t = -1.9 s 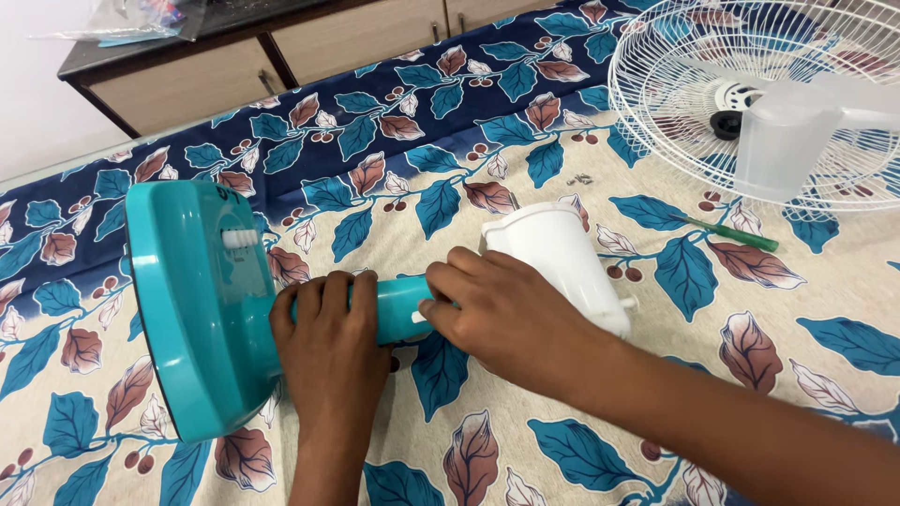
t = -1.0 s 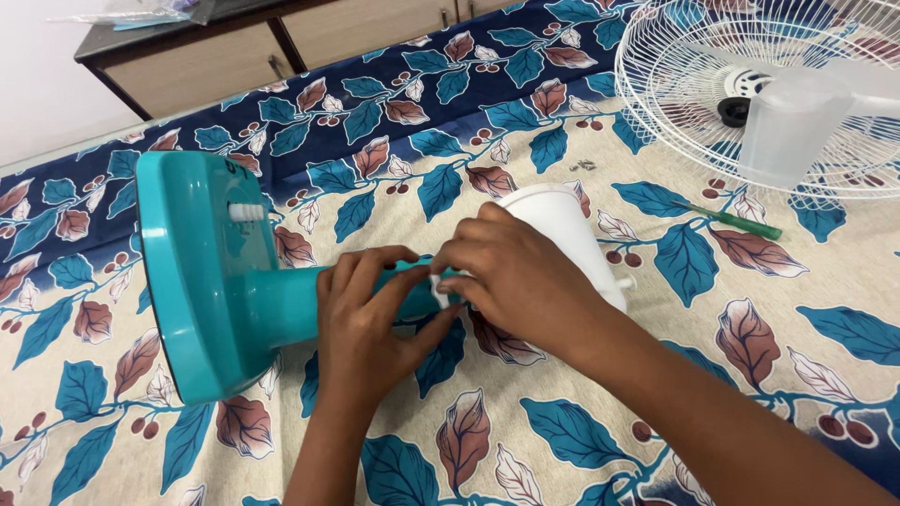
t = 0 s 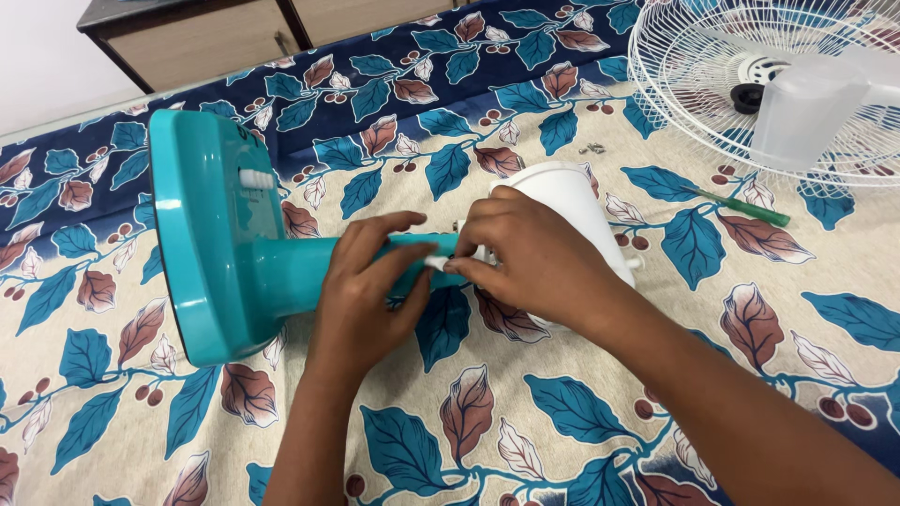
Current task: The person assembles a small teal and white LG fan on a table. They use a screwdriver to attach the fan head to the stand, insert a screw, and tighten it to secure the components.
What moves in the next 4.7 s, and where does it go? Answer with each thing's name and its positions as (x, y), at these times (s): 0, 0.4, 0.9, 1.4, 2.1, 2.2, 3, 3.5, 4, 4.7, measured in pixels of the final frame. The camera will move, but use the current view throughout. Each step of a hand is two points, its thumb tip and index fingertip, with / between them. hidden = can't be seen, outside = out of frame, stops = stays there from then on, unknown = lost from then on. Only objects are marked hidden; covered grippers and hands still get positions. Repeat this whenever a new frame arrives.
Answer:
teal fan stand with white motor head: (382, 267) (387, 266) (383, 266) (384, 267) (379, 267) (381, 267) (388, 261) (398, 270) stops
left hand: (427, 276)/(431, 246) (435, 277)/(419, 220) (436, 266)/(405, 200) (435, 265)/(404, 198) (426, 276)/(420, 206) (429, 274)/(420, 204) (399, 292)/(403, 224) (409, 300)/(404, 236) stops
right hand: (452, 276)/(465, 262) (469, 267)/(450, 241) (488, 256)/(474, 256) (488, 266)/(471, 263) (478, 267)/(467, 250) (474, 269)/(463, 252) (453, 275)/(441, 253) (463, 258)/(425, 242) (447, 283)/(480, 252) (456, 266)/(456, 241)

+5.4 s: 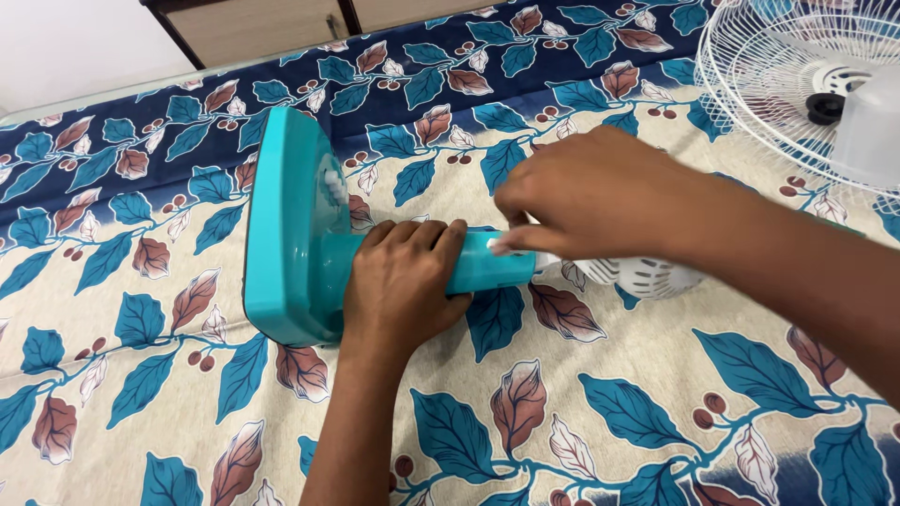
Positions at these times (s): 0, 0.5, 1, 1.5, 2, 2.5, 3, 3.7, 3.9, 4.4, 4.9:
teal fan stand with white motor head: (454, 261) (453, 261) (453, 261) (455, 261) (459, 260) (456, 262) (456, 262) (455, 262) (457, 261) (457, 260) (455, 284)
small white wing knob: (496, 245) (501, 239) (493, 240) (498, 240) (508, 251) (508, 241) (510, 244) (512, 247) (499, 234) (506, 240) (511, 282)
left hand: (457, 287)/(459, 225) (456, 287)/(458, 226) (456, 294)/(458, 226) (454, 288)/(459, 225) (456, 289)/(461, 225) (456, 289)/(459, 226) (455, 290)/(461, 226) (456, 289)/(460, 225) (459, 288)/(462, 224) (460, 289)/(461, 221) (542, 291)/(490, 262)
right hand: (517, 253)/(530, 228) (494, 265)/(534, 233) (499, 257)/(538, 236) (497, 256)/(523, 235) (505, 250)/(523, 233) (528, 291)/(534, 273) (510, 268)/(519, 232) (512, 286)/(509, 260) (498, 257)/(540, 245) (509, 263)/(560, 250) (498, 224)/(499, 240)

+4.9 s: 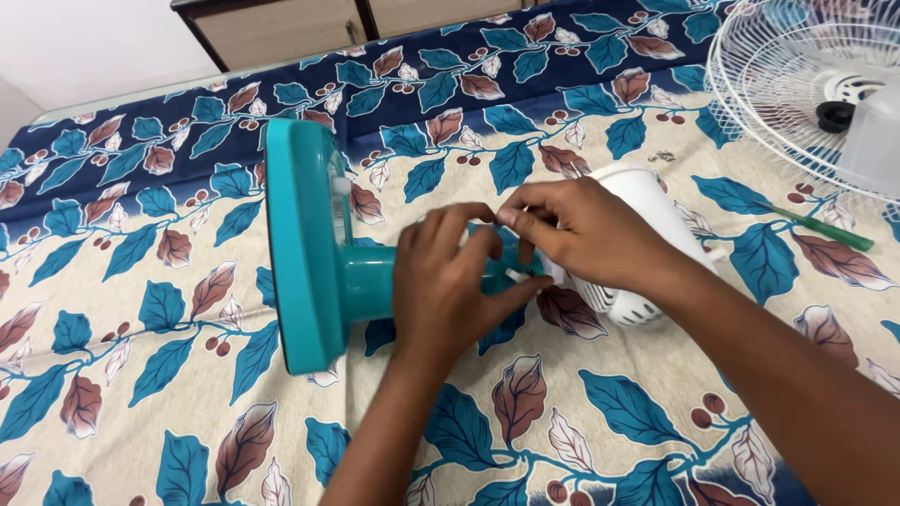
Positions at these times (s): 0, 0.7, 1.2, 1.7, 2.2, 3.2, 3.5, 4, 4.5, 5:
left hand: (547, 286)/(497, 257) (511, 295)/(504, 257) (482, 290)/(486, 260) (509, 290)/(493, 261) (488, 264)/(495, 229) (535, 296)/(522, 210) (512, 274)/(521, 207) (535, 305)/(523, 209) (516, 295)/(516, 208) (508, 297)/(522, 207)
right hand: (506, 221)/(507, 237) (503, 225)/(506, 242) (538, 273)/(514, 275) (534, 326)/(560, 310) (565, 273)/(557, 272) (571, 286)/(551, 282) (569, 281)/(563, 287) (566, 278)/(536, 262) (561, 296)/(548, 291) (557, 285)/(544, 265)

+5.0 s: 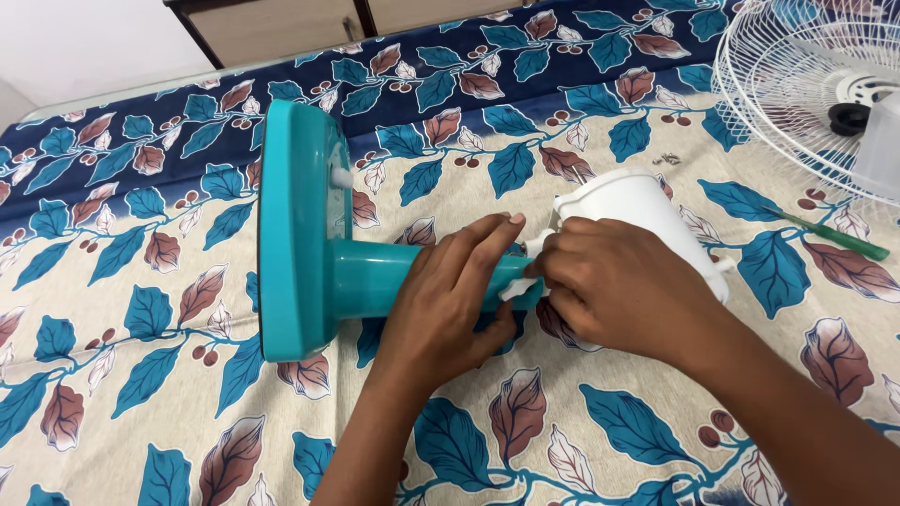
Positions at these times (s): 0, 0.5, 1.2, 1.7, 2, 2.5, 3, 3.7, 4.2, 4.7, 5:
teal fan stand with white motor head: (467, 278) (471, 277) (482, 277) (484, 277) (483, 279) (469, 282) (487, 255) (541, 146) (548, 148) (531, 90) (553, 53)
small white wing knob: (517, 288) (521, 294) (525, 305) (527, 311) (528, 315) (521, 287) (521, 287) (521, 287) hidden hidden hidden
left hand: (502, 308)/(517, 215) (509, 293)/(511, 223) (481, 303)/(497, 243) (480, 298)/(498, 240) (474, 297)/(497, 244) (484, 277)/(488, 259) (481, 269)/(495, 236) (530, 182)/(530, 139) (544, 121)/(563, 87) (523, 126)/(513, 36) (597, 85)/(556, 3)
right hand: (553, 295)/(540, 273) (563, 303)/(553, 284) (568, 282)/(530, 272) (551, 280)/(541, 268) (551, 299)/(542, 271) (748, 118)/(665, 149) (725, 170)/(648, 170) (781, 185)/(702, 158) (760, 195)/(677, 167) (739, 165)/(796, 0) outside

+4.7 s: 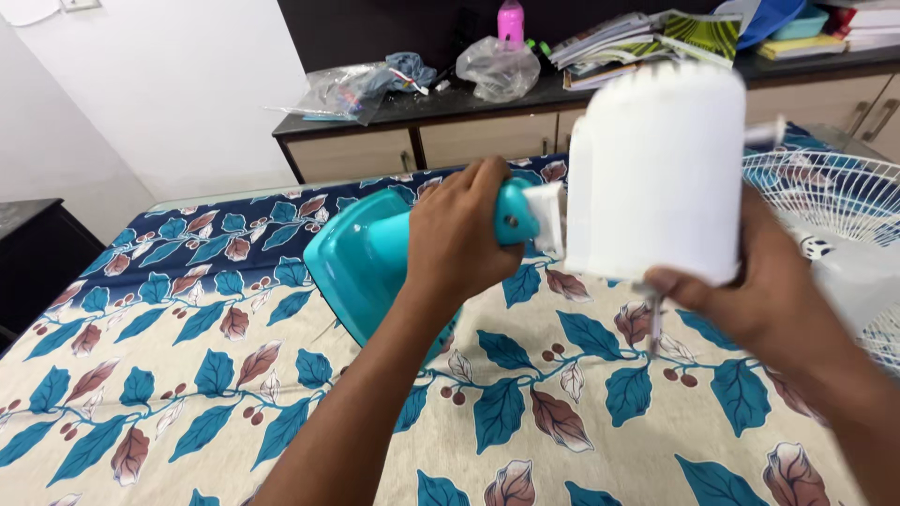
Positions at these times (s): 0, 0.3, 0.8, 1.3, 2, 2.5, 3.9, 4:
teal fan stand with white motor head: (517, 218) (527, 201) (515, 234) (502, 247) (509, 247) (493, 233) (484, 235) (479, 235)
left hand: (513, 239)/(506, 185) (559, 220)/(535, 168) (538, 248)/(531, 207) (523, 264)/(520, 224) (537, 254)/(506, 201) (517, 255)/(506, 212) (518, 222)/(387, 133) (517, 221)/(385, 132)
right hand: (652, 283)/(697, 177) (642, 127)/(707, 15) (530, 88)/(572, 0) (483, 131)/(526, 30) (544, 140)/(529, 25) (504, 95)/(552, 8) (520, 231)/(510, 237) (516, 232)/(508, 237)

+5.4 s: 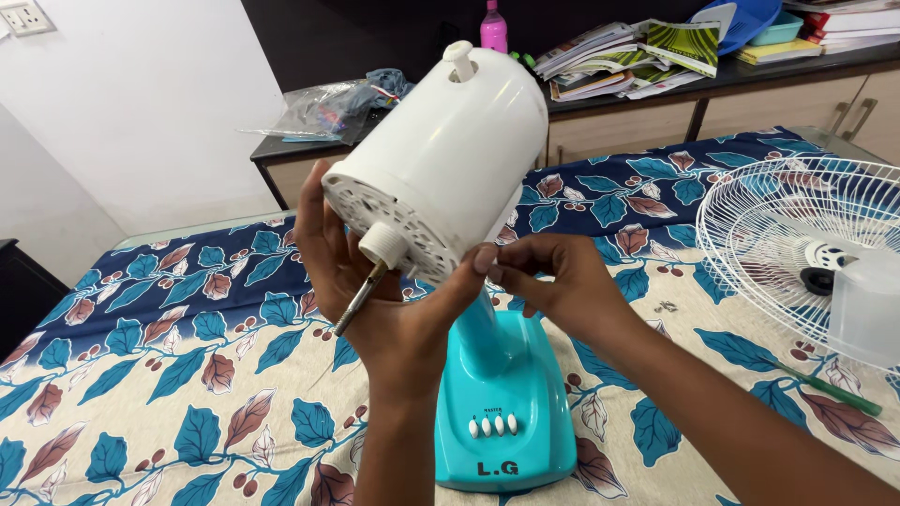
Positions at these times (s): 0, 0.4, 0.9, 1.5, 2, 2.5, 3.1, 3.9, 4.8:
teal fan stand with white motor head: (471, 274) (465, 278) (441, 277) (451, 274) (473, 290) (485, 305) (489, 324) (487, 290) (480, 309)
green-handled screwdriver: (832, 389) (832, 389) (832, 389) (813, 389) (798, 390) (671, 341) (559, 363) hidden hidden
left hand: (487, 255)/(327, 179) (460, 255)/(314, 176) (366, 253)/(265, 189) (384, 241)/(264, 191) (433, 267)/(285, 186) (562, 316)/(361, 229) (495, 384)/(453, 198) (535, 295)/(462, 207) (522, 294)/(436, 110)
right hand: (497, 273)/(499, 267) (502, 264)/(497, 259) (477, 292)/(465, 278) (713, 306)/(705, 291) (773, 387)/(774, 376) (610, 341)/(621, 225) (518, 378)/(636, 187) (524, 181)/(547, 91) (546, 201)/(536, 114)

